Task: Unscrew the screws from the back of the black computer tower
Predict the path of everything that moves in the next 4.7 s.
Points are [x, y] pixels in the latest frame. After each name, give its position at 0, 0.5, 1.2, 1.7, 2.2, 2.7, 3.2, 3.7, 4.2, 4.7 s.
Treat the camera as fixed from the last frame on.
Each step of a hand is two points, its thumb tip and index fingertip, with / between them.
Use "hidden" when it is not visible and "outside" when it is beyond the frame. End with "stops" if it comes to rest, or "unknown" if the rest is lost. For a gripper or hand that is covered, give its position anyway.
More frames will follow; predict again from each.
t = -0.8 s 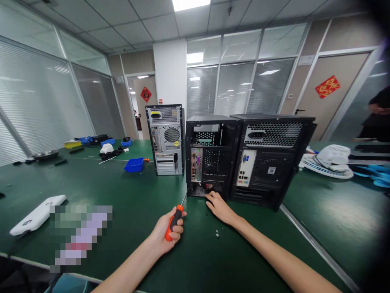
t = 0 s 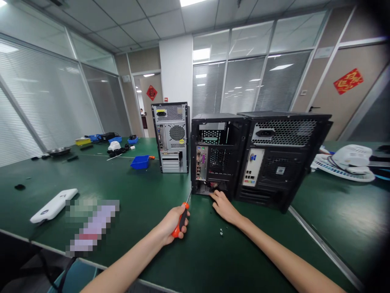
orange and black screwdriver: [183, 214] [184, 215] [186, 212] [188, 210] [190, 207] [190, 205] [191, 204] [190, 204] [189, 213] [188, 212]
left hand: [184, 204]/[188, 213] [188, 203]/[188, 214] [193, 207]/[191, 215] [190, 210]/[188, 213] [190, 210]/[189, 213] [188, 212]/[187, 212] [187, 214]/[185, 208] [186, 216]/[185, 207] stops

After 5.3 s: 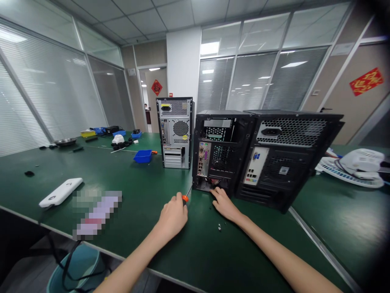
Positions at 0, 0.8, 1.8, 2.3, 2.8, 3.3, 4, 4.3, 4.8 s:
orange and black screwdriver: [184, 200] [185, 208] [185, 209] [183, 207] [183, 204] [183, 203] [185, 202] [186, 202] [188, 201]

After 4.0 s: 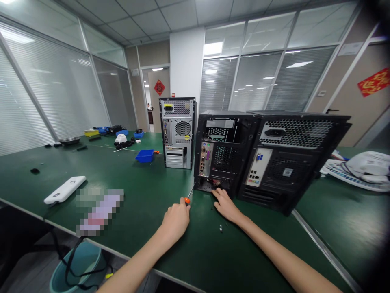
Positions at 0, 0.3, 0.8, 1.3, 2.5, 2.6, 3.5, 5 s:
left hand: [190, 206]/[187, 205] [188, 207]/[184, 198] [184, 207]/[184, 196] [182, 208]/[185, 194] [186, 211]/[192, 197] [186, 211]/[192, 198] [183, 214]/[193, 199] [178, 207]/[187, 204]

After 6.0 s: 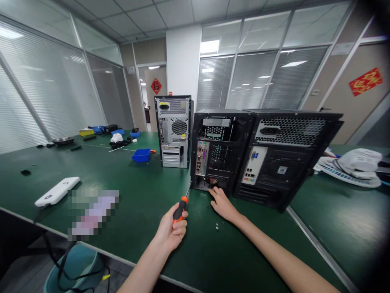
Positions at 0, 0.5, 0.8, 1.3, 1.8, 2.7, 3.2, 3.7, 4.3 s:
left hand: [178, 204]/[181, 212] [179, 203]/[182, 205] [182, 202]/[184, 201] [184, 202]/[184, 200] [184, 202]/[184, 200] [185, 210]/[184, 200] [184, 212]/[182, 198] [183, 211]/[183, 197] [176, 214]/[184, 198]

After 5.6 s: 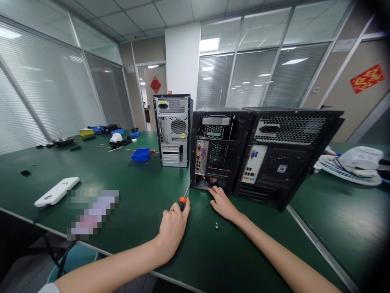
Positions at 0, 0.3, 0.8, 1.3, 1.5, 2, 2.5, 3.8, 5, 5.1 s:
left hand: [177, 214]/[188, 200] [180, 214]/[183, 196] [182, 213]/[180, 207] [172, 206]/[181, 205] [171, 206]/[180, 203] [172, 204]/[179, 201] [176, 202]/[177, 210] [183, 201]/[180, 204] [181, 208]/[181, 205] [181, 208]/[181, 205]

